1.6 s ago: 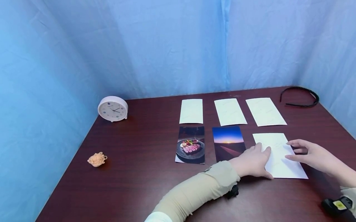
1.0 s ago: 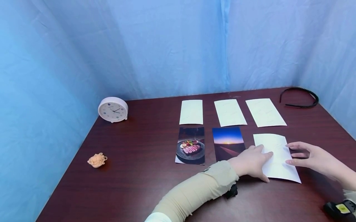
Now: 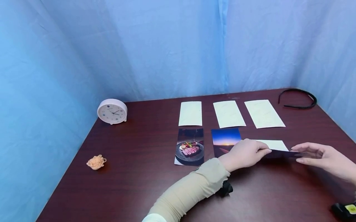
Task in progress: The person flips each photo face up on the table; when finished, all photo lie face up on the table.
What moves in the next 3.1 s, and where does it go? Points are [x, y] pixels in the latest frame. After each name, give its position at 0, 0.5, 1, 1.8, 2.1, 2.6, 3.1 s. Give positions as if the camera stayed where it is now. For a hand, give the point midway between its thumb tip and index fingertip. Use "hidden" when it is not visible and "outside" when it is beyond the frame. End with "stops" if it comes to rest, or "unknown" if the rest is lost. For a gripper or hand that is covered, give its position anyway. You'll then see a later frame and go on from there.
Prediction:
pink sky photo with four silhouettes: [278, 149] [279, 142] [286, 128] [263, 115] [251, 115] [248, 116] [235, 135]
left hand: [271, 153] [266, 136] [250, 126] [239, 124] [234, 123] [229, 122] [218, 119]
right hand: [295, 152] [297, 143] [302, 131] [277, 122] [265, 121] [265, 121] [265, 117]

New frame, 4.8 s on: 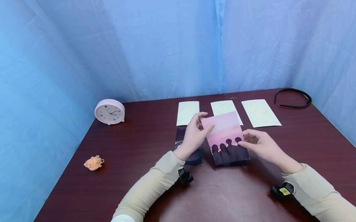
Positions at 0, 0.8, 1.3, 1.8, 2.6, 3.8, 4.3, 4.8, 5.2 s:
pink sky photo with four silhouettes: [225, 139] [237, 130] [253, 133] [267, 139] [268, 145] stops
left hand: [214, 119] [224, 132] [240, 132] [252, 140] [257, 153] [256, 143] [252, 140] [239, 137] [218, 133]
right hand: [241, 141] [252, 135] [270, 136] [280, 142] [284, 148] [285, 150] [281, 143] [262, 136] [244, 131]

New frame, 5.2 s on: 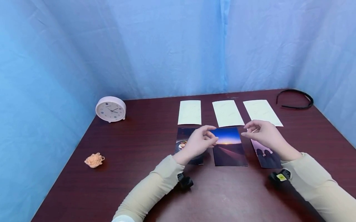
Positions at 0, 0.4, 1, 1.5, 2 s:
left hand: [220, 133] [197, 125] [176, 119] [177, 115] [181, 116]
right hand: [245, 131] [231, 124] [214, 114] [203, 110] [197, 114]

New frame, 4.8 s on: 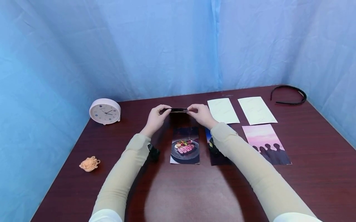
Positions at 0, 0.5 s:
left hand: [174, 108] [167, 103]
right hand: [190, 111] [194, 103]

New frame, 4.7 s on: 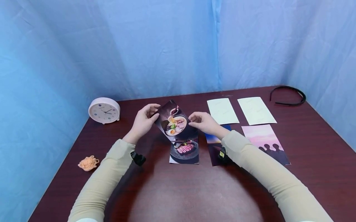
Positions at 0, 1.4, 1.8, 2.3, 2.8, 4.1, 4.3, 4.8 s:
ramen bowl photo: [175, 121] [176, 110] [176, 108] [174, 108] [175, 107] [182, 111] stops
left hand: [163, 110] [169, 119] [170, 122] [169, 121] [169, 118] [175, 118] stops
right hand: [191, 122] [192, 115] [192, 115] [193, 117] [192, 117] [196, 119] stops

